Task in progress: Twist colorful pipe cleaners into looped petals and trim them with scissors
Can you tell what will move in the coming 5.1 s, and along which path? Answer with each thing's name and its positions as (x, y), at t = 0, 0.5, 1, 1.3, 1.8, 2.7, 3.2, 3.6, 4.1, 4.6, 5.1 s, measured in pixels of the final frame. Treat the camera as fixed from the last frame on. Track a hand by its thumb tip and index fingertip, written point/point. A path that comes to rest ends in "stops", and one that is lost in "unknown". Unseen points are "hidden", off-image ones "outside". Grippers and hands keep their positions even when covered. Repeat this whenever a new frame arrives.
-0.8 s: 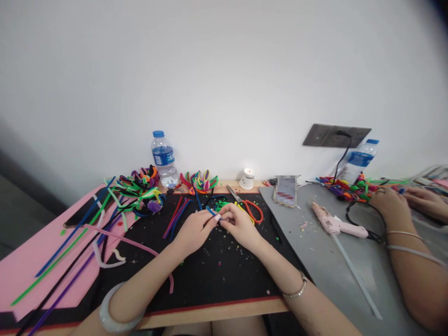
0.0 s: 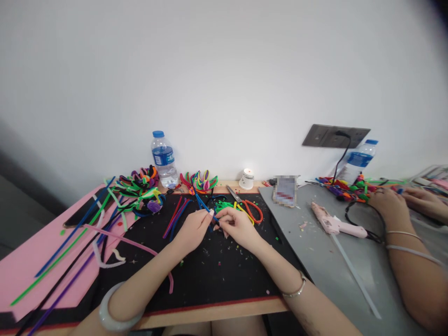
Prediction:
blue and purple pipe cleaner petal: (211, 213) (210, 212) (213, 215) (217, 218) (220, 221) (224, 215) (224, 214) (225, 214) (218, 204) (217, 209) (219, 214)
left hand: (213, 212)/(213, 226) (209, 209)/(205, 223) (212, 213)/(210, 226) (216, 221)/(209, 234) (223, 230)/(210, 241) (221, 221)/(218, 228) (217, 221)/(221, 219) (216, 218)/(216, 224) (209, 206)/(209, 218) (210, 206)/(207, 218) (212, 210)/(208, 222)
right hand: (222, 224)/(218, 220) (221, 225)/(218, 217) (226, 213)/(226, 213) (225, 212)/(228, 215) (224, 214)/(229, 217) (234, 204)/(237, 208) (234, 205)/(238, 210) (235, 204)/(237, 209) (230, 206)/(232, 214) (229, 213)/(228, 224) (223, 219)/(221, 212)

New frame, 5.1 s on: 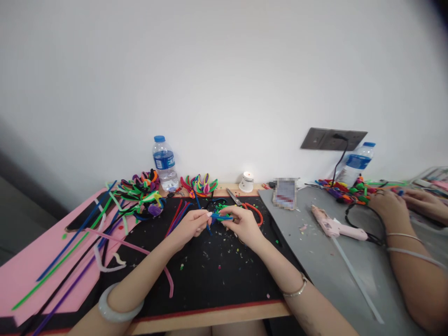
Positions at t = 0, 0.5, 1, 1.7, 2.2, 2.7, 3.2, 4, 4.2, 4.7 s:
blue and purple pipe cleaner petal: (219, 217) (221, 231) (222, 226) (221, 231) (222, 229) (224, 227) (226, 225) (226, 222) stops
left hand: (212, 213)/(208, 225) (217, 223)/(210, 236) (216, 222)/(213, 233) (218, 230)/(209, 240) (219, 228)/(213, 241) (221, 225)/(220, 237) (220, 225)/(218, 238) (219, 223)/(216, 233) (220, 226)/(219, 236) (220, 230)/(218, 242)
right hand: (223, 222)/(221, 215) (220, 232)/(219, 232) (221, 227)/(223, 229) (219, 232)/(223, 235) (219, 228)/(225, 235) (221, 222)/(227, 231) (222, 221)/(228, 229) (223, 225)/(221, 218) (222, 224)/(224, 226) (223, 228)/(229, 234)

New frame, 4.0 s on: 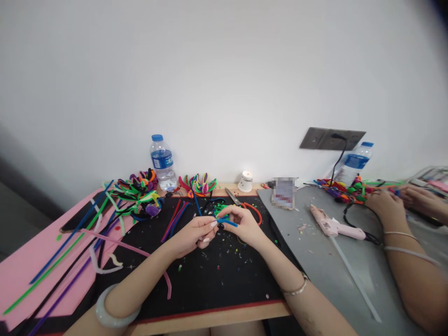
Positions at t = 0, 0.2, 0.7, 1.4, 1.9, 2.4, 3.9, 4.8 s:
blue and purple pipe cleaner petal: (224, 222) (222, 224) (221, 222) (210, 211) (208, 211) (212, 215) (215, 220) (213, 216)
left hand: (217, 223)/(214, 233) (218, 226)/(217, 236) (218, 230)/(216, 242) (213, 215)/(218, 214) (213, 216)/(215, 207) (203, 209)/(215, 207) (216, 218)/(215, 222) (213, 214)/(210, 223)
right hand: (221, 225)/(220, 218) (221, 224)/(222, 225) (221, 228)/(228, 234) (223, 216)/(224, 216) (220, 221)/(221, 223) (222, 218)/(223, 221) (228, 209)/(229, 221) (231, 207)/(233, 215)

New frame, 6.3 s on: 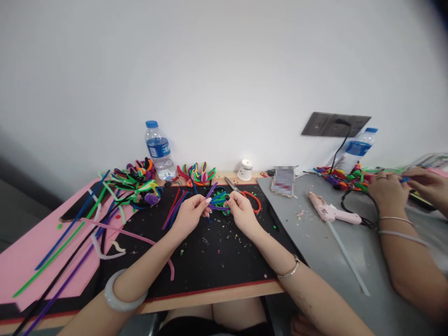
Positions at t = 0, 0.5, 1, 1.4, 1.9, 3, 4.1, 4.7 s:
blue and purple pipe cleaner petal: (214, 201) (209, 199) (215, 199) (218, 204) (219, 213) (219, 203) (220, 202) (216, 212)
left hand: (211, 199)/(208, 209) (208, 196)/(204, 208) (214, 203)/(211, 212) (219, 210)/(215, 219) (220, 216)/(215, 229) (214, 206)/(215, 200) (213, 204)/(216, 196) (219, 213)/(220, 220)
right hand: (228, 199)/(230, 207) (223, 202)/(225, 200) (225, 200)/(226, 203) (224, 200)/(226, 202) (221, 206)/(220, 206) (227, 198)/(228, 203) (230, 195)/(233, 202) (221, 205)/(226, 209)

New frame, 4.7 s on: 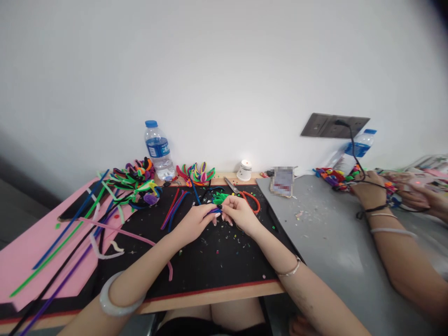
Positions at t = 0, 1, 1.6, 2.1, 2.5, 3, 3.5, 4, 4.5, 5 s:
blue and purple pipe cleaner petal: (216, 212) (216, 213) (217, 214) (209, 224) (209, 215) (207, 208) (199, 203) stops
scissors with yellow and orange handles: (241, 195) (241, 195) (241, 195) (241, 195) (240, 194) (237, 191) (228, 203) (225, 207) stops
left hand: (218, 214)/(219, 220) (214, 215)/(212, 227) (217, 214)/(215, 228) (218, 215)/(215, 227) (215, 206)/(217, 217) (209, 200)/(212, 209) (202, 194)/(205, 199) (201, 195)/(204, 203) stops
right hand: (220, 205)/(225, 210) (218, 209)/(225, 220) (221, 209)/(226, 216) (220, 210)/(226, 220) (240, 202)/(239, 196) (245, 202)/(247, 198) (224, 212)/(232, 207) (222, 217)/(230, 212) (221, 217)/(234, 215) (220, 217)/(234, 215)

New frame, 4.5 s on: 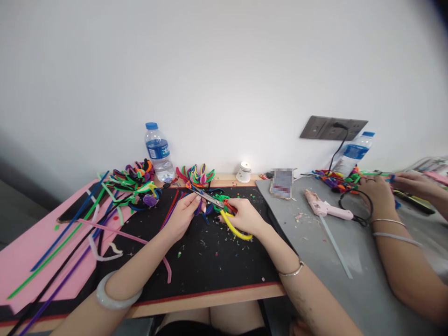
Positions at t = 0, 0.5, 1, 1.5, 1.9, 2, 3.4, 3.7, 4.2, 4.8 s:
left hand: (202, 196)/(203, 205) (202, 196)/(203, 204) (202, 197)/(203, 204) (201, 201)/(195, 211) (206, 202)/(200, 191) (200, 199)/(199, 193) (199, 200)/(198, 203) (197, 205)/(197, 204) (195, 209)/(197, 207) (199, 198)/(198, 191)

